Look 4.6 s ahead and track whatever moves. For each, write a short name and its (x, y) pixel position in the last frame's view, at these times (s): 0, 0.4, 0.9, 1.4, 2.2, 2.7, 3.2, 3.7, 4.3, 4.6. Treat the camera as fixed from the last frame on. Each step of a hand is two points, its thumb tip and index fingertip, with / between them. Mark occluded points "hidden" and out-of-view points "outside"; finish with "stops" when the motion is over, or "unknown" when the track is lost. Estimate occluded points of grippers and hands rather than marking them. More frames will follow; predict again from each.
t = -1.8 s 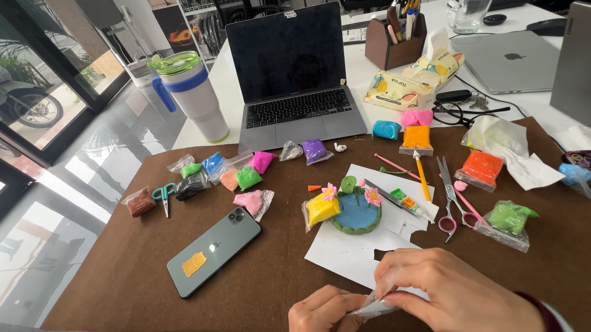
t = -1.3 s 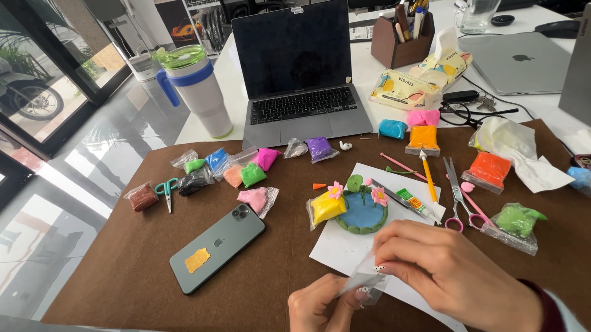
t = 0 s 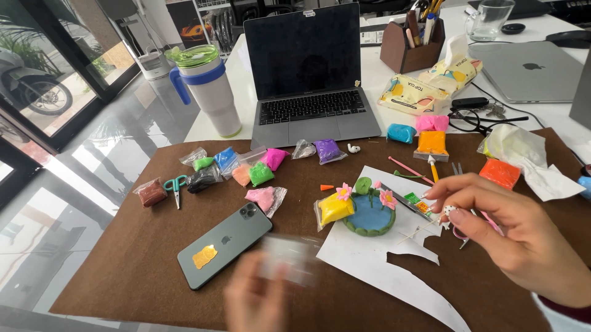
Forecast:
clear plastic bag of toothpicks: (288, 259) (229, 221) stops
small bag of bright green clay: (200, 161) (200, 161) (200, 161) (200, 161) (199, 160) (201, 150) (356, 268) (393, 313) (214, 187) (188, 215)
wooden toothpick: hidden (401, 234) (398, 246) (389, 253) hidden hidden hidden hidden hidden hidden
left hand: (283, 264)/(280, 256) (241, 219)/(228, 199) (370, 254)/(376, 250) (382, 259)/(381, 260) (200, 151)/(190, 166) (195, 134)/(190, 136) (350, 253)/(342, 251) (382, 272)/(384, 273) (298, 194)/(299, 182) (375, 248)/(357, 245)
right hand: (454, 213)/(440, 225) (432, 223)/(422, 231) (424, 246)/(408, 217) (400, 251)/(396, 250) (422, 249)/(411, 250) outside/(581, 194) (391, 255)/(374, 230) (399, 279)/(398, 288) (536, 241)/(523, 205) (523, 240)/(517, 210)

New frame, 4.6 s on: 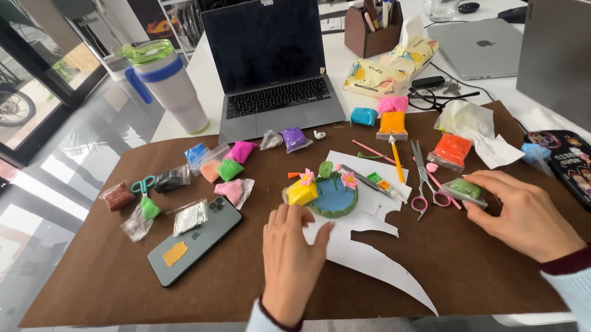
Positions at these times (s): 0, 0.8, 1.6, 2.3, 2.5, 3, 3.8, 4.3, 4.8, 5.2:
larger bag of leaf-green clay: (464, 192) (396, 227) (395, 230) (391, 234) (392, 232) (398, 228) (399, 226) (394, 260) (389, 263) (389, 266)
left hand: (334, 229)/(316, 228) (390, 234)/(399, 233) (381, 233)/(390, 235) (376, 242)/(386, 251) (383, 239)/(387, 248) (399, 243)/(404, 252) (407, 252)/(395, 262) (397, 277)/(396, 237) (395, 285)/(386, 233) (395, 289)/(388, 234)
right hand: (470, 208)/(465, 180) (399, 240)/(397, 213) (403, 240)/(397, 217) (408, 240)/(394, 224) (419, 245)/(409, 218) (421, 249)/(409, 227) (426, 231)/(429, 239) (414, 259)/(405, 248) (405, 256)/(403, 261) (400, 260)/(406, 268)

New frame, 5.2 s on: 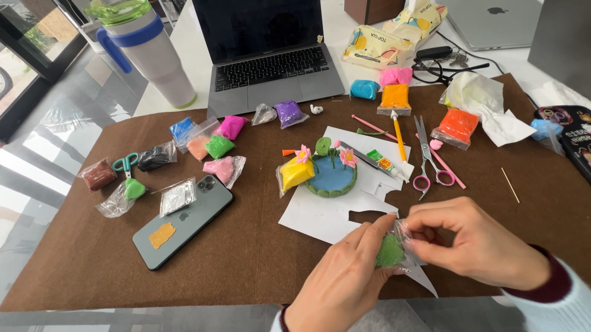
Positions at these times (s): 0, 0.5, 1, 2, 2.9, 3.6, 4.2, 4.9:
larger bag of leaf-green clay: (392, 248) (258, 229) (240, 222) stops
wooden toothpick: (510, 184) (510, 184) (510, 184) (456, 199) (387, 229) (388, 228) (390, 230) (394, 243)
small piece of green clay: hidden (557, 180) (538, 171) (476, 194) (397, 229) (405, 225) (406, 226) (412, 249)
left hand: (399, 271)/(393, 214) (272, 242)/(251, 215) (285, 243)/(270, 227) (438, 196)/(432, 177) (380, 221)/(384, 225) (375, 231)/(376, 229) (383, 235)/(381, 233) (380, 242)/(388, 241)
right hand: (404, 242)/(410, 249) (558, 184)/(542, 184) (539, 165)/(534, 183) (469, 206)/(462, 200) (396, 240)/(402, 251) (408, 227)/(400, 224) (410, 223)/(402, 224) (420, 243)/(402, 243)

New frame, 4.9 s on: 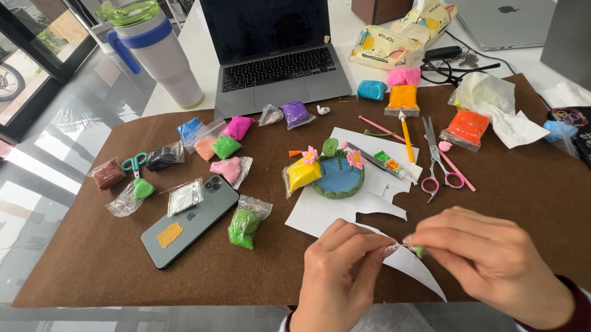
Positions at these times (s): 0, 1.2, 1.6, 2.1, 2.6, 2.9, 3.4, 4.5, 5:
wooden toothpick: (401, 244) (395, 227) (374, 216) (340, 169) (333, 201) (352, 214) (363, 213) (367, 207) (387, 212)
small piece of green clay: (419, 251) (460, 194) (444, 196) (419, 200) stops
left hand: (387, 243)/(394, 243) (380, 231)/(387, 229) (365, 223)/(370, 222) (323, 214)/(323, 204) (333, 210)/(329, 192) (341, 219)/(347, 214) (352, 222)/(357, 216) (354, 207)/(358, 203) (383, 223)/(387, 227)
right hand: (427, 245)/(408, 245) (464, 204)/(449, 185) (391, 210)/(387, 210) (345, 156)/(341, 158) (340, 185)/(343, 188) (358, 207)/(362, 205) (374, 204)/(370, 207) (382, 208)/(380, 204) (394, 216)/(387, 203)

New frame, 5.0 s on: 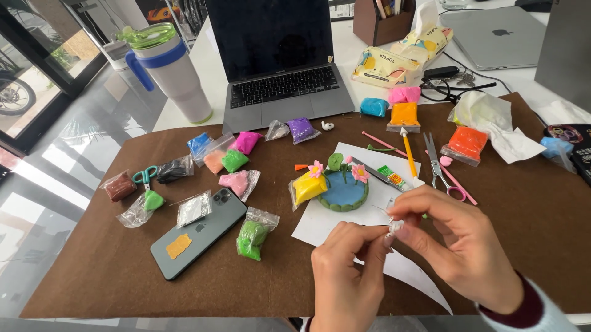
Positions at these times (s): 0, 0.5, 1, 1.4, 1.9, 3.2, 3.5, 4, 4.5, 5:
wooden toothpick: (391, 224) (397, 237) (387, 237) (380, 228) (367, 211) (357, 208) (361, 205) (364, 213) (366, 213) (371, 211)
left hand: (388, 235)/(392, 239) (388, 240)/(397, 246) (385, 241)/(390, 255) (377, 235)/(380, 243) (356, 219)/(362, 222) (350, 207)/(346, 232) (347, 211)/(354, 220) (357, 214)/(355, 236) (362, 222)/(361, 226) (357, 217)/(359, 233)
right hand: (398, 228)/(390, 216) (400, 228)/(401, 240) (394, 235)/(402, 242) (418, 202)/(422, 199) (376, 204)/(380, 210) (374, 202)/(378, 218) (387, 196)/(376, 211) (381, 205)/(388, 227) (380, 206)/(373, 211) (383, 206)/(391, 219)

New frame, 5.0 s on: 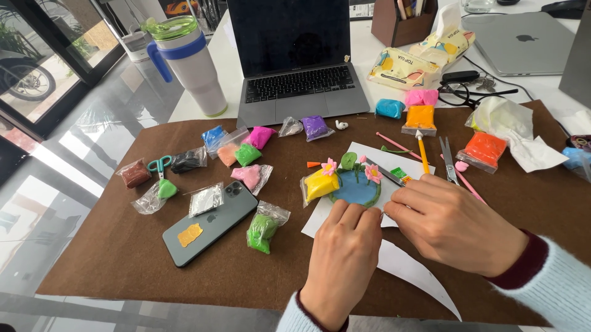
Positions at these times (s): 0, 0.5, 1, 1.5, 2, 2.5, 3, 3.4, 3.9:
wooden toothpick: (382, 212) (387, 215) (388, 210) (392, 210) (391, 224) (432, 217) (429, 224) (417, 228) (423, 236)
small piece of green clay: (434, 216) (434, 216) (434, 216) (434, 216) (434, 216) (450, 219) (430, 227) (419, 230) (425, 241)
left hand: (368, 217)/(369, 234) (381, 222)/(376, 237) (369, 224)/(375, 235) (375, 223)/(379, 234) (382, 229)/(390, 225) (424, 216)/(431, 223) (426, 227)/(430, 214) (411, 228)/(411, 232) (418, 239)/(430, 246)
right hand: (395, 208)/(402, 221) (395, 210)/(409, 229) (410, 199)/(415, 224) (411, 211)/(416, 227) (444, 235)/(442, 208) (461, 226)/(455, 222) (438, 225)/(430, 243) (428, 224)/(428, 235) (433, 242)/(423, 232)

